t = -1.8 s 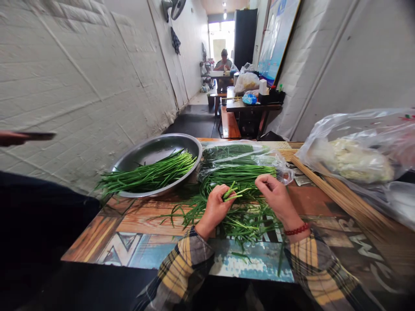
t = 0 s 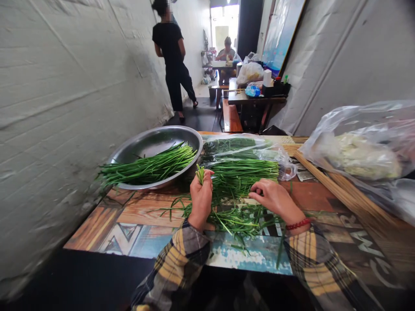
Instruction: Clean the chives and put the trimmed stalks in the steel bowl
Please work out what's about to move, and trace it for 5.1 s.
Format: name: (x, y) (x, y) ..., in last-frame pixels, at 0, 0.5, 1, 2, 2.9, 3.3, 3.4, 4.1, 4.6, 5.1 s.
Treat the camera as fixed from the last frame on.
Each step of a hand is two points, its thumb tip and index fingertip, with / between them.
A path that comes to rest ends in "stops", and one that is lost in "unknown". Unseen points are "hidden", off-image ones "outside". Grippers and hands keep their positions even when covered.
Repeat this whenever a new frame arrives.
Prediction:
bunch of trimmed chives: (210, 181) (210, 178) (227, 186) (223, 184) (212, 181) (203, 179) (198, 178) (230, 187) (208, 180) (221, 185)
right hand: (250, 193)/(253, 194) (251, 188)/(251, 189) (245, 190)/(247, 198) (264, 172)/(260, 173) (297, 168)/(288, 169) (263, 173)/(255, 175) (269, 171)/(260, 175) (250, 182)/(240, 178) (255, 180)/(248, 184) (235, 192)/(232, 191)

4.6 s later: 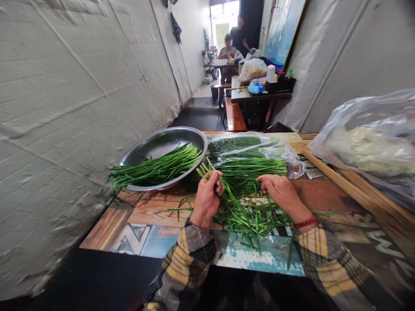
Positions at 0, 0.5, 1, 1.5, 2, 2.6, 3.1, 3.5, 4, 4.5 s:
bunch of trimmed chives: (215, 180) (228, 185) (232, 184) (216, 179) (215, 178) (212, 178) (215, 178) (211, 177) (216, 181) (226, 186)
left hand: (222, 172)/(223, 177) (237, 179)/(239, 183) (241, 181)/(240, 185) (220, 171)/(219, 176) (220, 172)/(220, 176) (216, 171)/(215, 174) (218, 171)/(218, 174) (216, 171)/(216, 173) (220, 172)/(224, 175) (237, 184)/(239, 188)
right hand: (263, 179)/(256, 183) (243, 192)/(239, 191) (251, 189)/(248, 193) (252, 186)/(243, 184) (245, 192)/(242, 190) (259, 186)/(252, 186) (251, 189)/(242, 180) (261, 190)/(253, 191) (261, 189)/(251, 187) (249, 178)/(242, 162)

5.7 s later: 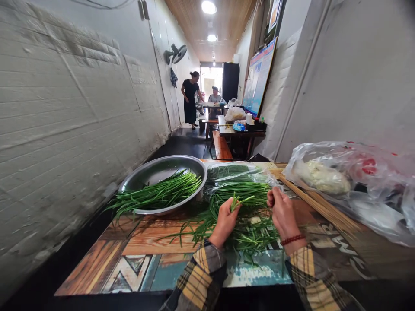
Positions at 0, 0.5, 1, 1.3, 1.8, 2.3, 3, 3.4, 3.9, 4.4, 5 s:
bunch of trimmed chives: (233, 206) (239, 209) (245, 205) (237, 186) (220, 186) (205, 197) (216, 201) (192, 208) (183, 215) (189, 218) (198, 219)
heap of chive scraps: (249, 236) (249, 236) (249, 236) (249, 236) (249, 236) (249, 236) (249, 236) (249, 236) (249, 236) (259, 221) (272, 220)
left hand: (240, 203)/(237, 212) (246, 209)/(244, 217) (250, 209)/(249, 213) (248, 173)/(250, 178) (210, 157)/(216, 169) (186, 163)/(193, 174) (223, 196)/(225, 200) (177, 186)/(181, 198) (159, 187)/(165, 199) (169, 190)/(172, 202) (176, 188)/(179, 199)
right hand: (271, 188)/(265, 195) (247, 201)/(242, 203) (258, 202)/(245, 188) (249, 190)/(247, 171) (240, 199)/(235, 194) (265, 192)/(260, 180) (220, 207)/(211, 207) (252, 204)/(248, 203) (231, 299)/(215, 274) (260, 214)/(251, 207) (244, 226)/(220, 245)

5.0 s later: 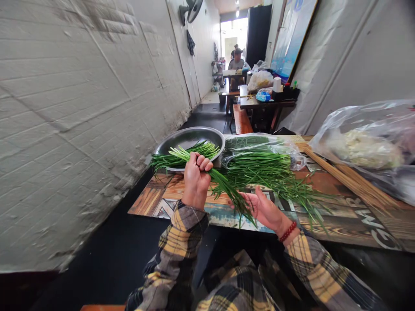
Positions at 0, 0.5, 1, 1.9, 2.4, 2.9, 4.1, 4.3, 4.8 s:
bunch of trimmed chives: (214, 175) (215, 173) (220, 171) (214, 173) (214, 171) (208, 141) (189, 152) stops
heap of chive scraps: (284, 185) (284, 185) (284, 185) (284, 185) (284, 185) (284, 185) (275, 183) (271, 182) (263, 190)
left hand: (195, 149)/(198, 157) (195, 149)/(199, 156) (201, 146)/(203, 156) (195, 149)/(197, 158) (198, 146)/(200, 156) (220, 128)/(217, 135) (251, 198)/(258, 190) (240, 194)/(244, 190) (256, 190)/(260, 189)
right hand: (255, 185)/(233, 197) (243, 202)/(235, 203) (247, 197)/(237, 201) (251, 203)/(244, 201) (259, 199)/(253, 203) (259, 201)/(252, 193) (287, 197)/(282, 188) (271, 200)/(265, 189) (263, 203)/(256, 194)

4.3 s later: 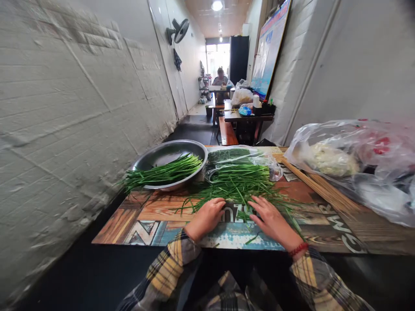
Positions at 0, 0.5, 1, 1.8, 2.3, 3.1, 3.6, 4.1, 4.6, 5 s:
pile of untrimmed chives: (241, 175) (241, 175) (241, 175) (235, 171) (241, 180) (237, 183) (241, 184) (238, 183) (239, 176) (238, 175)
heap of chive scraps: (252, 196) (244, 205) (249, 211) stops
single chive stalk: hidden hidden hidden hidden hidden hidden hidden hidden (265, 158) (258, 175)
left hand: (222, 211)/(227, 206) (238, 205)/(242, 203) (245, 192)/(246, 191) (229, 177)/(232, 175) (233, 184)/(236, 177) (232, 188)/(233, 181) (236, 183)/(234, 176) (254, 201)/(257, 182) (254, 184)/(254, 169) (240, 183)/(244, 174)
right hand: (253, 215)/(248, 204) (245, 218)/(239, 209) (266, 176)/(260, 172) (253, 178)/(247, 170) (255, 170)/(250, 167) (246, 181)/(243, 177) (259, 169)/(254, 168) (258, 175)/(256, 176) (273, 161)/(266, 158) (274, 166)/(266, 170)

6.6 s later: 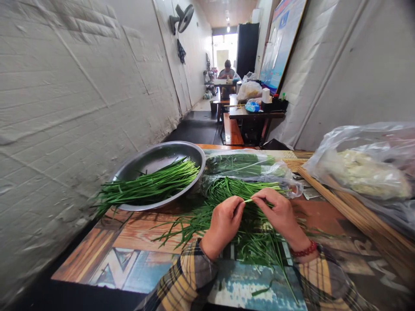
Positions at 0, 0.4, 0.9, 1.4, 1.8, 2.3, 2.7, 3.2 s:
single chive stalk: (245, 201) (246, 202) (245, 202) (246, 202) (241, 197) (177, 190) (243, 201) (243, 218)
left hand: (243, 204)/(244, 210) (243, 202)/(242, 212) (242, 202)/(241, 212) (243, 203)/(243, 212) (237, 198)/(238, 205) (185, 192)/(185, 193) (244, 203)/(243, 209) (242, 220)/(241, 224)
right hand: (254, 199)/(252, 202) (268, 188)/(263, 194) (253, 197)/(252, 202) (272, 187)/(270, 200) (264, 190)/(261, 194) (252, 197)/(247, 195) (273, 184)/(267, 183) (271, 186)/(265, 189)

